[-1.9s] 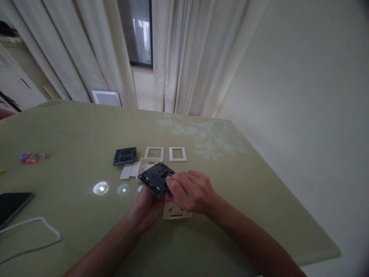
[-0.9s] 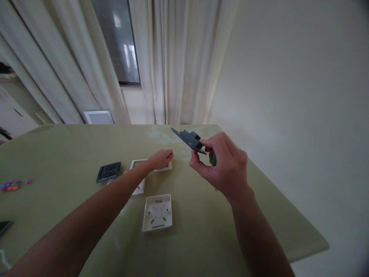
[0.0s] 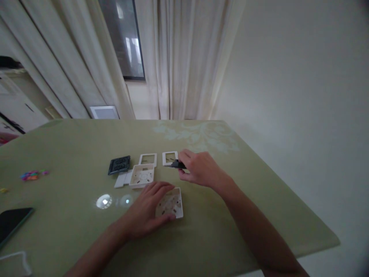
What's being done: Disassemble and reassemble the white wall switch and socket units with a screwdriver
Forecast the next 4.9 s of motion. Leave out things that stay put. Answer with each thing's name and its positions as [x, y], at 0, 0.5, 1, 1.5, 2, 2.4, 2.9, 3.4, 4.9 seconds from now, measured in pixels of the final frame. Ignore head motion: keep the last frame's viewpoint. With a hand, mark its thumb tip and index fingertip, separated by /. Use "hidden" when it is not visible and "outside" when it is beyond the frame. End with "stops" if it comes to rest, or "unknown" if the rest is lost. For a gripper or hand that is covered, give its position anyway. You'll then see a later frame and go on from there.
dark socket module with white face: [176, 165] [168, 174] [174, 177] [174, 177] [173, 177] [167, 173] stops
white square mounting box: [170, 203] [168, 211] [169, 211] [170, 211] [170, 211] [172, 210] [181, 203] [194, 173] [186, 169]
green-handled screwdriver: [218, 164] [207, 177] [195, 190] stops
left hand: [173, 214]/[176, 190] [171, 231]/[179, 201] [170, 230]/[179, 198] [171, 228]/[176, 196] [172, 229]/[175, 195] [168, 226]/[176, 195] [177, 215]/[179, 189] [169, 198]/[172, 187] [168, 197]/[172, 186]
right hand: [181, 169]/[182, 163] [171, 178]/[172, 173] [178, 170]/[181, 176] [179, 175]/[176, 168] [175, 177]/[176, 168] [171, 174]/[175, 166] [191, 188]/[189, 188] [195, 164]/[197, 161] [190, 157]/[193, 158]

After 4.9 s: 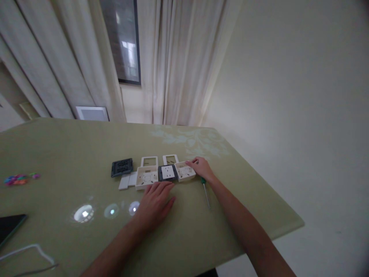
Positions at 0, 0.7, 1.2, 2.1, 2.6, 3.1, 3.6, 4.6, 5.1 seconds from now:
white square mounting box: [147, 177] [147, 177] [147, 177] [163, 210] stops
dark switch module: [122, 167] [122, 167] [122, 167] [122, 167] [122, 167] [126, 165] [140, 163] [168, 181] [162, 188]
green-handled screwdriver: [205, 186] [197, 180] [198, 179] [206, 164] [210, 162] [210, 161] [207, 157] [181, 162] [175, 166]
left hand: [171, 196]/[174, 187] [183, 210]/[181, 219] [168, 192]/[166, 203] [166, 224]/[161, 196] [147, 171]/[149, 170] [130, 172]/[129, 156] [144, 172]/[138, 154] [166, 199]/[160, 173] [164, 203]/[162, 175]
right hand: [188, 160]/[190, 161] [207, 162]/[206, 167] [196, 179]/[188, 182] [206, 161]/[198, 162] [210, 158]/[201, 160] [210, 157]/[201, 159] [207, 158]/[199, 155] [178, 181]/[182, 176] [173, 192]/[176, 185]

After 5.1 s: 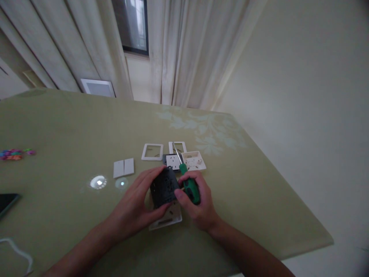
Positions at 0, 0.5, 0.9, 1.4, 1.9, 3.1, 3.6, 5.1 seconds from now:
dark switch module: [165, 189] [165, 206] stops
green-handled screwdriver: [186, 175] [195, 168] [193, 168] [192, 168] [179, 177] [189, 169] [190, 169] [183, 180]
small metal screw: [149, 150] [149, 150] [149, 150] [149, 150] [149, 150] hidden [160, 187] [152, 202]
left hand: [166, 199]/[166, 168] [160, 221]/[174, 189] [163, 223]/[174, 191] [161, 220]/[175, 193] [168, 219]/[177, 194] [150, 148]/[150, 152] [156, 178]/[156, 182] [148, 203]/[149, 203]
right hand: [178, 190]/[182, 182] [189, 177]/[191, 173] [187, 179]/[189, 174] [185, 181]/[187, 176] [177, 192]/[172, 185] [185, 181]/[184, 175] [185, 182]/[184, 176] [181, 209]/[181, 193]

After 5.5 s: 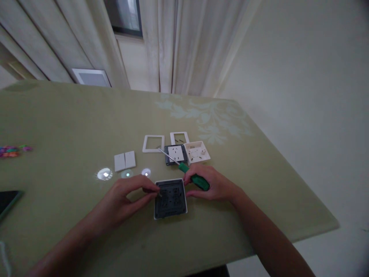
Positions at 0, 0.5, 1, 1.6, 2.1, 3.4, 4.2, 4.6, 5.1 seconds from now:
green-handled screwdriver: [187, 171] [187, 170] [188, 170] [188, 169] [187, 169] [188, 170] [195, 157] [208, 165] [176, 167]
left hand: [153, 192]/[159, 192] [151, 193]/[161, 196] [153, 195]/[164, 198] [156, 196]/[160, 200] [157, 198]/[155, 202] [159, 207]/[163, 180] [158, 150]/[158, 152] [163, 194]/[166, 167] [170, 216]/[176, 182]
right hand: [186, 199]/[186, 183] [187, 198]/[186, 184] [187, 197]/[188, 183] [186, 197]/[188, 183] [186, 197]/[188, 184] [185, 197]/[186, 183] [188, 173]/[190, 163] [206, 169]/[208, 164] [152, 171]/[167, 177]

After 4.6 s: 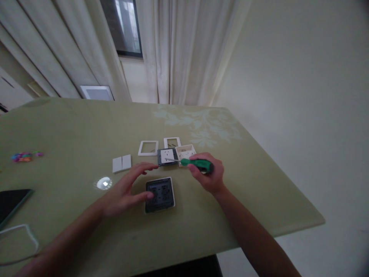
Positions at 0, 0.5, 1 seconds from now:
green-handled screwdriver: [191, 162] [157, 159] [157, 162]
left hand: [154, 191]/[157, 168] [160, 212]/[166, 181] [160, 210]/[165, 182]
right hand: [189, 165]/[191, 162] [137, 160]/[151, 168] [137, 164]/[151, 172]

